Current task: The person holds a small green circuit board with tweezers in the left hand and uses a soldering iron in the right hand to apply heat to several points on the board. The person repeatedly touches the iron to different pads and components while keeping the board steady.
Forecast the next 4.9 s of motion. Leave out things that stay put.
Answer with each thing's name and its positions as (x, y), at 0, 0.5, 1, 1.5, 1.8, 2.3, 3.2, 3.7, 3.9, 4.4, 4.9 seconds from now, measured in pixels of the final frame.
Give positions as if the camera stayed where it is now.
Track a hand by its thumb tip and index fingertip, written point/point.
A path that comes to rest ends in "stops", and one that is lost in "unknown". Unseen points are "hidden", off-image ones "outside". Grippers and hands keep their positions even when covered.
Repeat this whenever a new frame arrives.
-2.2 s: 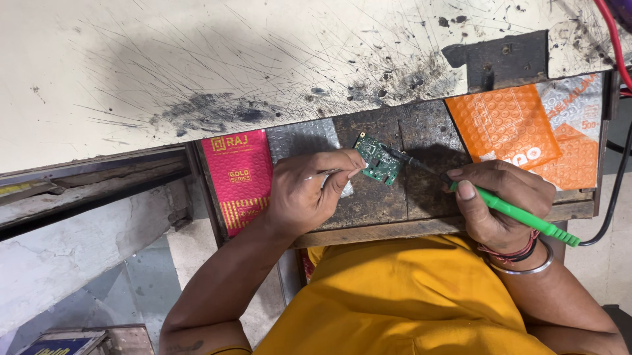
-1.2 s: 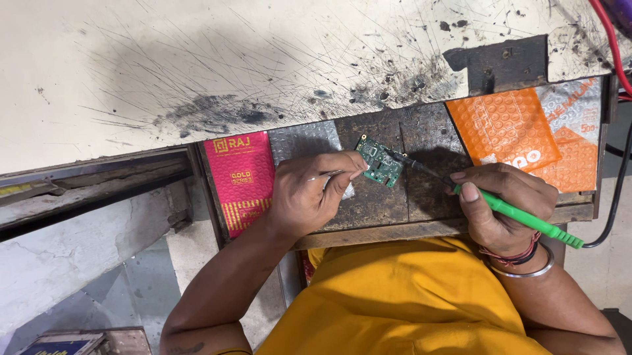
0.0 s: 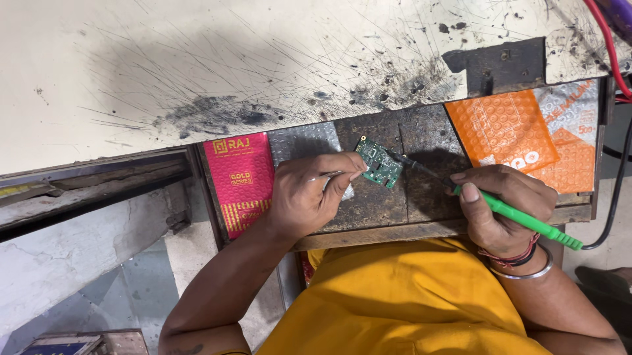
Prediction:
metal tweezers: (331, 175) (330, 174) (330, 174) (329, 174) (330, 173) (330, 173) (330, 170) (330, 172) (331, 171) (331, 169) (332, 162)

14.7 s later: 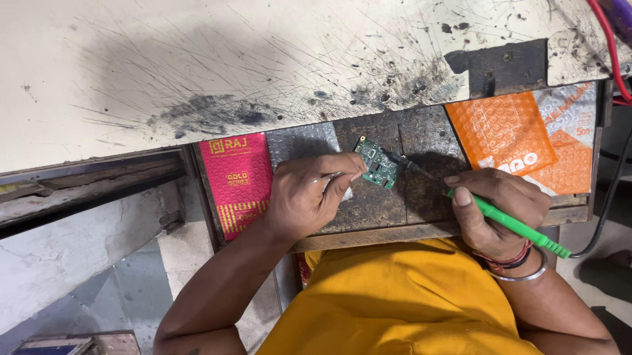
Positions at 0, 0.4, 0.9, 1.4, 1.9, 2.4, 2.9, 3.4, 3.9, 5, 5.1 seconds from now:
green soldering iron: (478, 203) (480, 204) (487, 207) (488, 207) (487, 207) (485, 207) (483, 206) (483, 207) (497, 198) (497, 191) (498, 190)
right hand: (458, 185)/(463, 187) (460, 185)/(464, 187) (466, 182)/(470, 186) (466, 184)/(471, 190) (466, 185)/(470, 187) (467, 185)/(470, 190) (463, 185)/(467, 187) (464, 184)/(468, 190) (473, 210)/(487, 206) (494, 187)/(502, 168) (498, 187)/(505, 166)

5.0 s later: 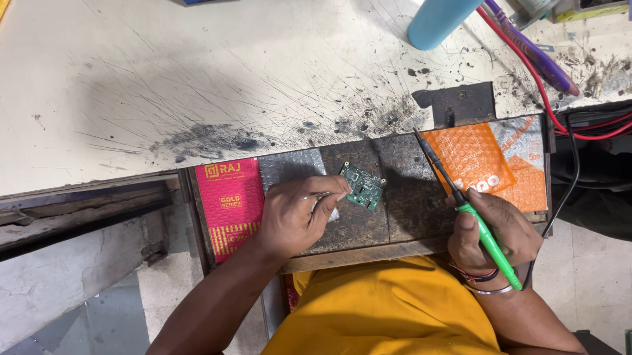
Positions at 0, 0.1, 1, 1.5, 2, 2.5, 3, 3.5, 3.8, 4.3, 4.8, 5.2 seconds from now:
green soldering iron: (468, 211) (469, 210) (476, 225) (478, 227) (471, 222) (461, 217) (463, 217) (463, 218) (470, 222) (465, 223) stops
right hand: (465, 207)/(471, 190) (468, 207)/(474, 189) (458, 203)/(460, 207) (463, 203)/(461, 209) (453, 199)/(456, 203) (442, 195)/(445, 194) (441, 194)/(445, 195) (443, 197)/(448, 194) (450, 201)/(455, 203) (444, 202)/(449, 203) stops

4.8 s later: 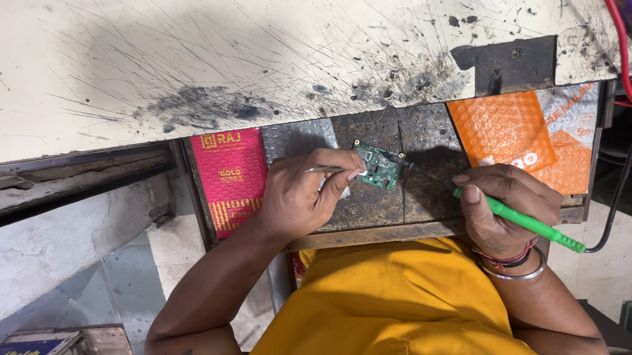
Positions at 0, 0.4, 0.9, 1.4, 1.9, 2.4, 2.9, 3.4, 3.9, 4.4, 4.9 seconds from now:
right hand: (466, 180)/(472, 180) (466, 178)/(470, 179) (460, 178)/(464, 178) (459, 180)/(463, 180) (458, 180)/(463, 180) stops

